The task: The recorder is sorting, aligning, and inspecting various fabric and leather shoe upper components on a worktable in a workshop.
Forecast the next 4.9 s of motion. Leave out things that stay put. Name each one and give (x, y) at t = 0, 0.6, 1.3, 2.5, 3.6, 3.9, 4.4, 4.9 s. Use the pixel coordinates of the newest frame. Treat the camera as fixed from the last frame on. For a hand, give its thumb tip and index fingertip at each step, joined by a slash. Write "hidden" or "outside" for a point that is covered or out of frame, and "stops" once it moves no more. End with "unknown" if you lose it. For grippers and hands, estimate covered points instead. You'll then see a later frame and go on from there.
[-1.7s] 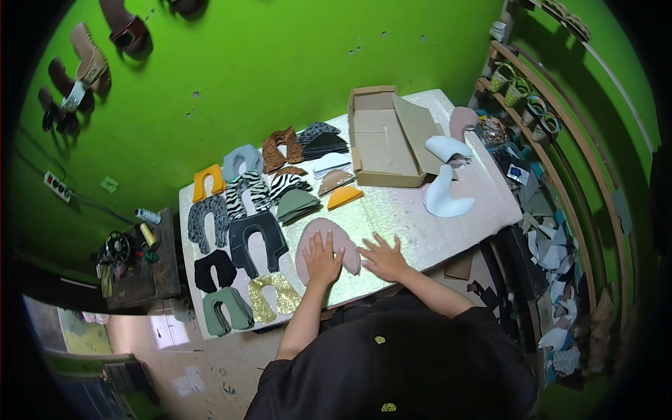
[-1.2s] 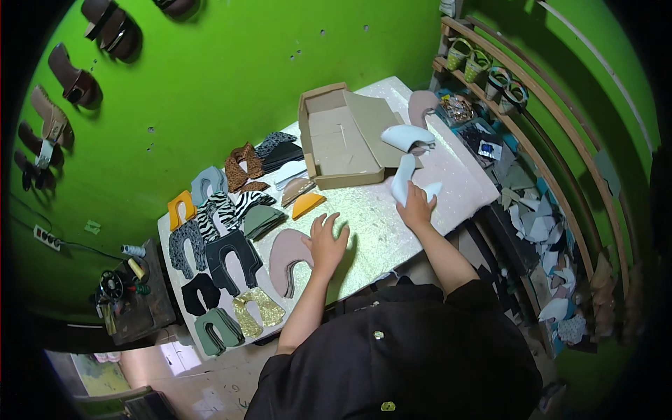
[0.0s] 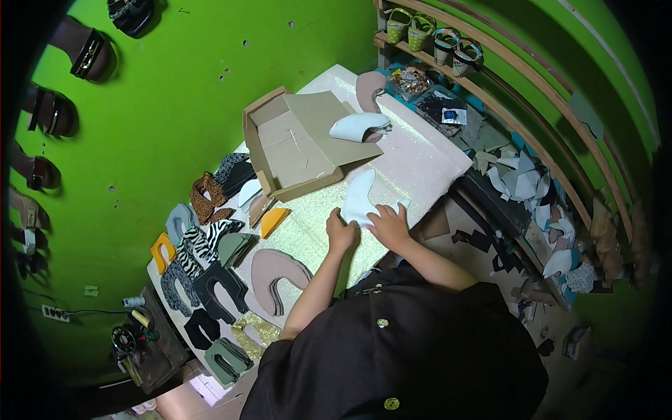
pink shoe upper with white backing: (360, 202) (364, 192) (353, 221) (263, 301) (259, 269) (267, 270) stops
pink shoe upper with white backing: hidden hidden (379, 197) (353, 222) (353, 222) (353, 222) (353, 222) (352, 228)
left hand: (353, 222)/(337, 208) (368, 212)/(367, 214) (344, 216)/(344, 217) (279, 291)/(260, 280) (270, 282)/(260, 277) (277, 283)/(265, 270) (274, 277)/(263, 266) (345, 247)/(332, 230)
right hand: (370, 229)/(370, 216) (370, 223)/(371, 213) (396, 188)/(392, 187) (298, 280)/(286, 274) (305, 274)/(301, 265) (309, 281)/(299, 265) (365, 240)/(376, 217) (374, 240)/(380, 227)

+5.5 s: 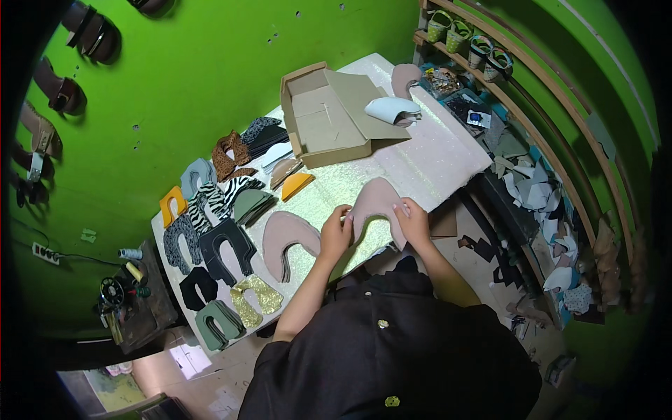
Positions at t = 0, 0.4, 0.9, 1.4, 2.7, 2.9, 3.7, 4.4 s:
pink shoe upper with white backing: (377, 199) (319, 213) (281, 229) (287, 229) stops
pink shoe upper with white backing: hidden hidden hidden hidden hidden hidden (415, 129) (416, 146)
bunch of pink shoe uppers with white backing: (392, 110) (392, 110) (392, 110) (392, 110) (397, 108) (396, 108) (423, 128) (423, 150)
left hand: (350, 217)/(348, 208) (295, 236)/(290, 229) (266, 253)/(258, 248) (291, 245)/(278, 235) (384, 134)/(364, 106) (382, 130)/(362, 105) (428, 153)/(429, 146) (423, 187)/(422, 170)
right hand: (393, 209)/(396, 204) (347, 230)/(347, 212) (314, 236)/(307, 225) (324, 246)/(320, 235) (435, 153)/(434, 146) (433, 144)/(432, 137) (438, 149)/(435, 144) (442, 171)/(440, 168)

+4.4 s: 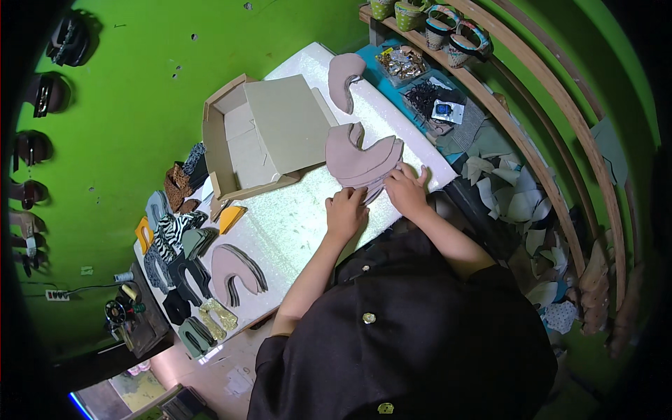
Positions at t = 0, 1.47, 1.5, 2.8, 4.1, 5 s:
pink shoe upper with white backing: (357, 161) (360, 167) (360, 168) (279, 233) (232, 255) (227, 262)
bunch of pink shoe uppers with white backing: (362, 168) (356, 175) (356, 174) (352, 189) stops
left hand: (365, 210)/(363, 190) (355, 196)/(341, 190) (356, 196)/(343, 190) (261, 258)/(261, 252) (243, 273)/(221, 267) (247, 275)/(213, 273)
right hand: (390, 189)/(389, 184) (371, 221)/(363, 212) (371, 222)/(363, 212) (299, 232)/(298, 224) (251, 274)/(243, 255) (253, 270)/(249, 248)

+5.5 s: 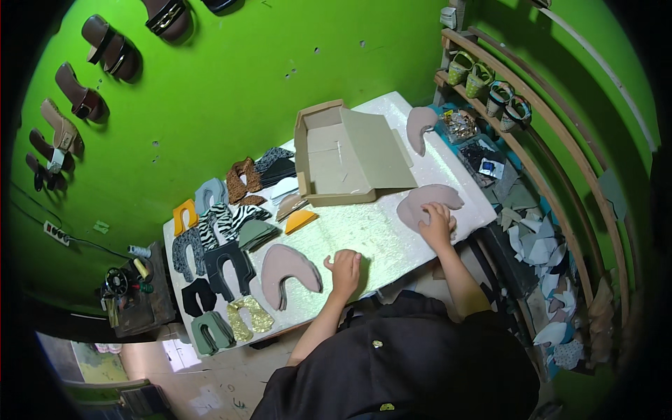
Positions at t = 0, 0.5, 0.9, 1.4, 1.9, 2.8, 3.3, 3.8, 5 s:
pink shoe upper with white backing: hidden hidden hidden hidden (345, 273) (296, 268) (286, 262) (277, 261) (284, 261)
pink shoe upper with white backing: (430, 199) (428, 204) (430, 202) (409, 207) (340, 267) (302, 260) (352, 234) stops
left hand: (360, 257)/(357, 260) (412, 237)/(406, 228) (422, 234)/(414, 218) (405, 232)/(400, 226) (340, 265)/(325, 252) (287, 280)/(288, 276) (279, 279)/(282, 270) (266, 279)/(263, 265) (297, 278)/(275, 249)
right hand: (419, 225)/(422, 208) (437, 213)/(441, 195) (441, 214)/(447, 199) (432, 200)/(429, 195) (360, 249)/(351, 253) (332, 261)/(332, 259) (370, 231)/(370, 211) (298, 263)/(300, 262) (299, 277)/(288, 239)

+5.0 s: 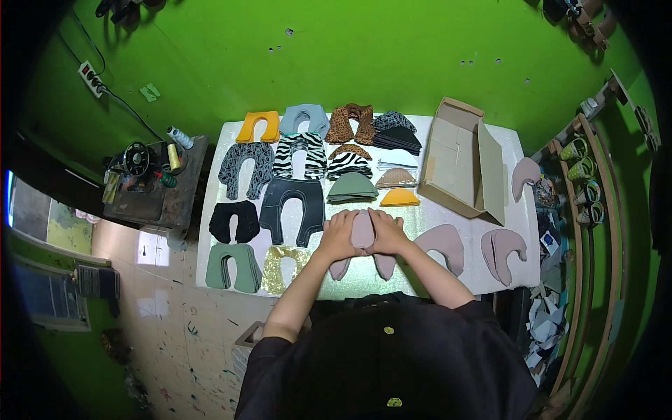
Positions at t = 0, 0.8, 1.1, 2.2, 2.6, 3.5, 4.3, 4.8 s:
pink shoe upper with white backing: (444, 239) (444, 239) (444, 239) (444, 239) (440, 239) (447, 235) (363, 232) (363, 229)
left hand: (364, 253)/(356, 213) (358, 220)/(354, 218) (364, 232)/(356, 209) (357, 262)/(351, 240) (393, 252)/(385, 254) (427, 242)/(426, 236) (339, 237)/(333, 239) (341, 237)/(333, 240)
right hand: (366, 253)/(371, 209) (371, 224)/(376, 220) (371, 223)/(375, 206) (382, 258)/(381, 242) (447, 248)/(453, 238) (450, 253)/(453, 245) (384, 240)/(387, 246) (384, 242)/(388, 247)

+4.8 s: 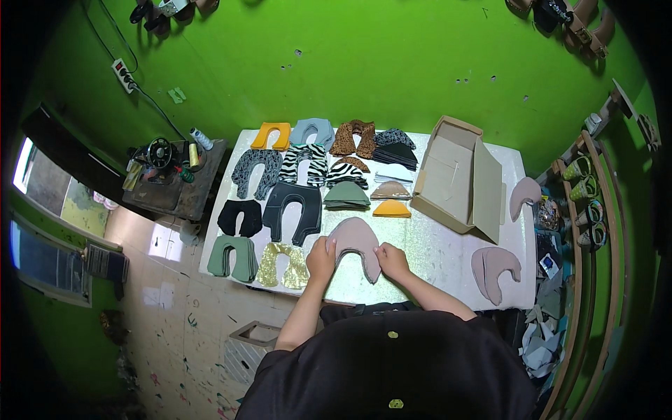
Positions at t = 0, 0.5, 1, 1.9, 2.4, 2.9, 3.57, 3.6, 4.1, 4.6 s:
pink shoe upper with white backing: (500, 262) (500, 262) (500, 262) (490, 270) (489, 270) (448, 268) (436, 263) (436, 262) (424, 255) (375, 249)
bunch of pink shoe uppers with white backing: (481, 266) (481, 266) (481, 266) (491, 260) (498, 264) (463, 269) (446, 276) stops
left hand: (335, 241)/(328, 244) (349, 252)/(346, 234) (354, 245)/(346, 235) (480, 275)/(468, 260) (475, 271)/(473, 257) (428, 268)/(432, 255) (422, 272)/(417, 263) (422, 272)/(417, 264) (410, 262)/(403, 249) (365, 268)/(348, 245)
right hand: (375, 250)/(379, 255) (361, 261)/(360, 245) (395, 253)/(393, 245) (492, 275)/(502, 254) (493, 264)/(495, 255) (458, 263)/(460, 256) (449, 261)/(450, 255) (450, 260)/(451, 255) (432, 260)/(431, 253) (400, 259)/(399, 238)

